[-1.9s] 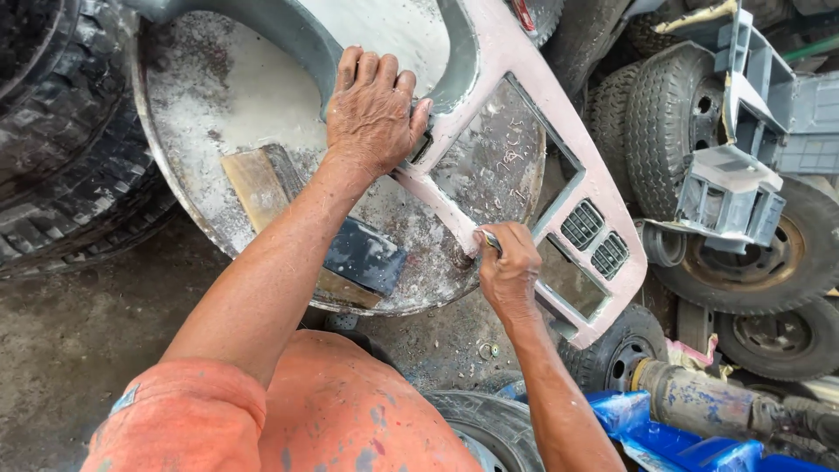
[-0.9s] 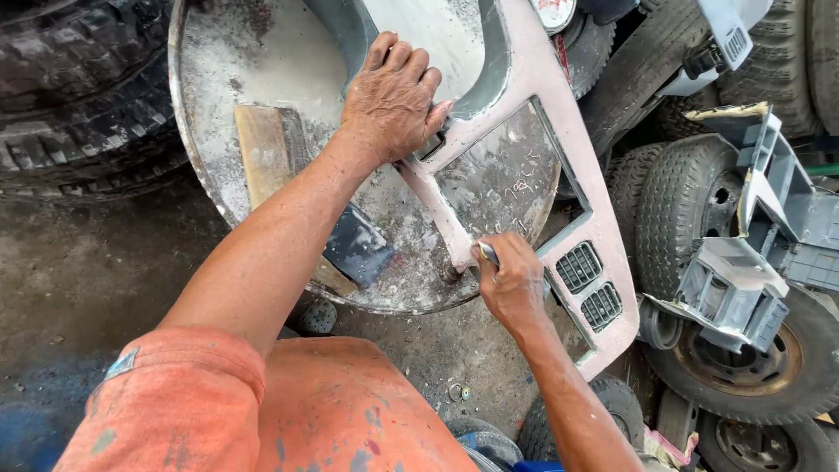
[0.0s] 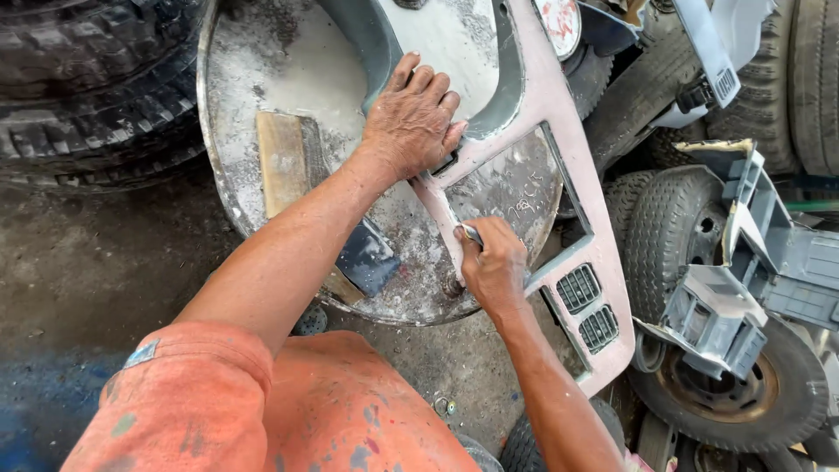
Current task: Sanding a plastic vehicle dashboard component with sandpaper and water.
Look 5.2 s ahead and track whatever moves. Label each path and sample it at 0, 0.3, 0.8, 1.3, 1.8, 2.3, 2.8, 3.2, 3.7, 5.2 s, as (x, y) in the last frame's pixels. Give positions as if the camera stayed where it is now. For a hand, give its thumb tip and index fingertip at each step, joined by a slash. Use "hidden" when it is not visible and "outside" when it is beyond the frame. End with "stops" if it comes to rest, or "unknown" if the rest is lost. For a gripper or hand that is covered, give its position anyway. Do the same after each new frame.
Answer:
dark piece of sandpaper: (471, 235) (475, 227) (464, 215) (472, 227) (455, 195) (445, 197) (492, 209) (474, 213) (457, 192) (477, 247)
right hand: (465, 236)/(468, 234) (466, 229)/(468, 227) (454, 212)/(460, 210) (455, 217)/(460, 214) (449, 194)/(452, 191) (445, 200)/(445, 193) (463, 226)/(475, 224) (449, 220)/(469, 222) (430, 201)/(448, 197) (462, 255)/(479, 253)

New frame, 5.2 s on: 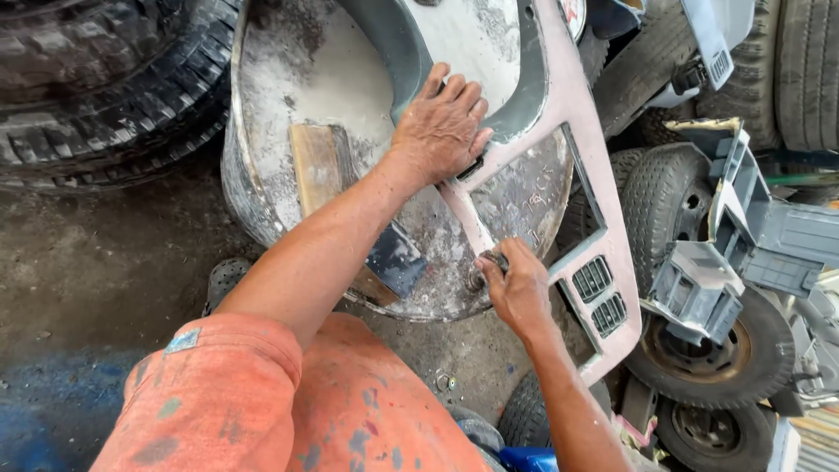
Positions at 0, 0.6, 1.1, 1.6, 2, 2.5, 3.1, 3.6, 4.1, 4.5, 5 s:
dark piece of sandpaper: (494, 261) (498, 269) (485, 280) (461, 228) (477, 234) (469, 186) (487, 190) (473, 164) (469, 174) (476, 192) (471, 195)
left hand: (491, 144)/(474, 116) (491, 145)/(475, 116) (492, 146)/(473, 119) (489, 150)/(474, 130) (490, 153)/(476, 135) (484, 150)/(471, 139) stops
right hand: (480, 269)/(497, 267) (479, 261)/(498, 264) (476, 271)/(489, 272) (459, 233)/(467, 228) (452, 227)/(473, 227) (449, 192)/(465, 189) (461, 189)/(474, 192) (455, 170)/(463, 168) (449, 187)/(462, 178) (451, 188)/(461, 182) (447, 205)/(464, 198)

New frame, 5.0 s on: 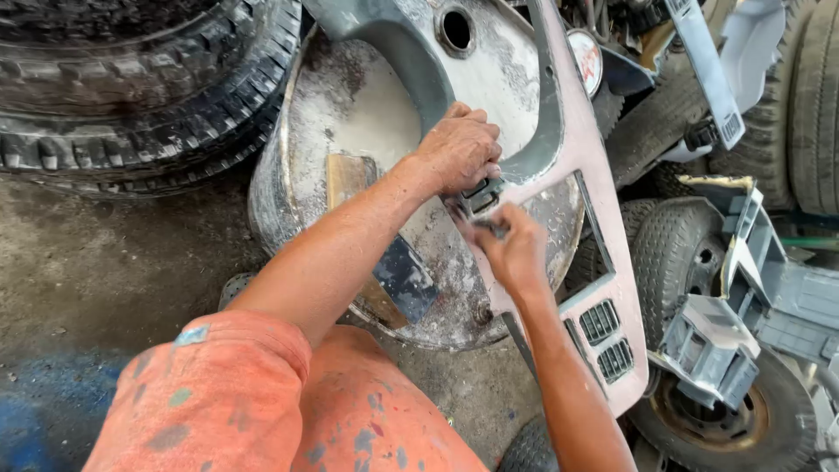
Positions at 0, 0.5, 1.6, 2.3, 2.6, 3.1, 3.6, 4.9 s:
dark piece of sandpaper: (490, 228) (468, 211) (509, 311) (565, 319) (527, 313) (516, 318) (458, 320) (398, 153)
left hand: (497, 185)/(487, 177) (506, 182)/(482, 184) (484, 202)/(486, 177) (485, 206)/(485, 181) (490, 205)/(474, 165) (471, 225)/(466, 156) (462, 216)/(464, 155) (374, 163)/(383, 131)
right hand: (468, 236)/(484, 231) (452, 221)/(469, 215) (484, 299)/(510, 302) (535, 324)/(559, 322) (501, 319)/(522, 312) (494, 333)/(510, 310) (448, 327)/(470, 305) (536, 187)/(529, 166)

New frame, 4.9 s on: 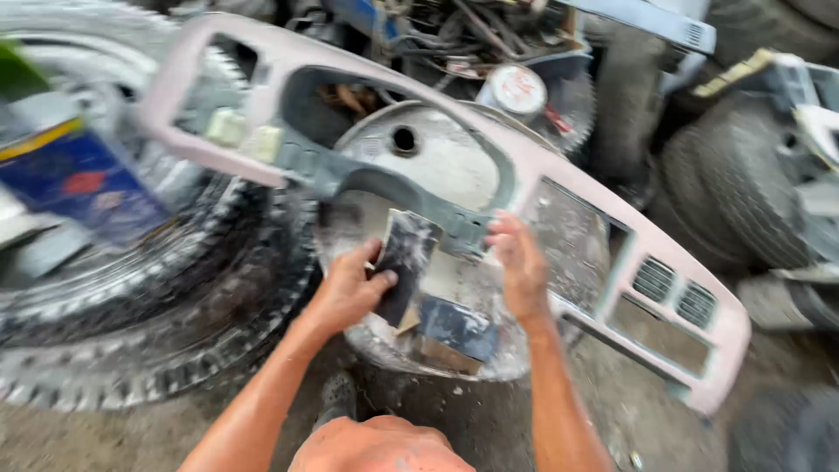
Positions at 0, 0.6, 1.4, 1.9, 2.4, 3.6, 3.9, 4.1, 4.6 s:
dark piece of sandpaper: (405, 265) (79, 134) (354, 211) (522, 258) (544, 305) (558, 289) (556, 294) (561, 292) (564, 287)
left hand: (391, 279)/(391, 255) (80, 134)/(59, 118) unknown
right hand: (512, 247)/(505, 231) (552, 271)/(556, 268) (556, 279)/(569, 266) (565, 277)/(576, 253) (532, 330)/(569, 274) (544, 316)/(549, 273) stops

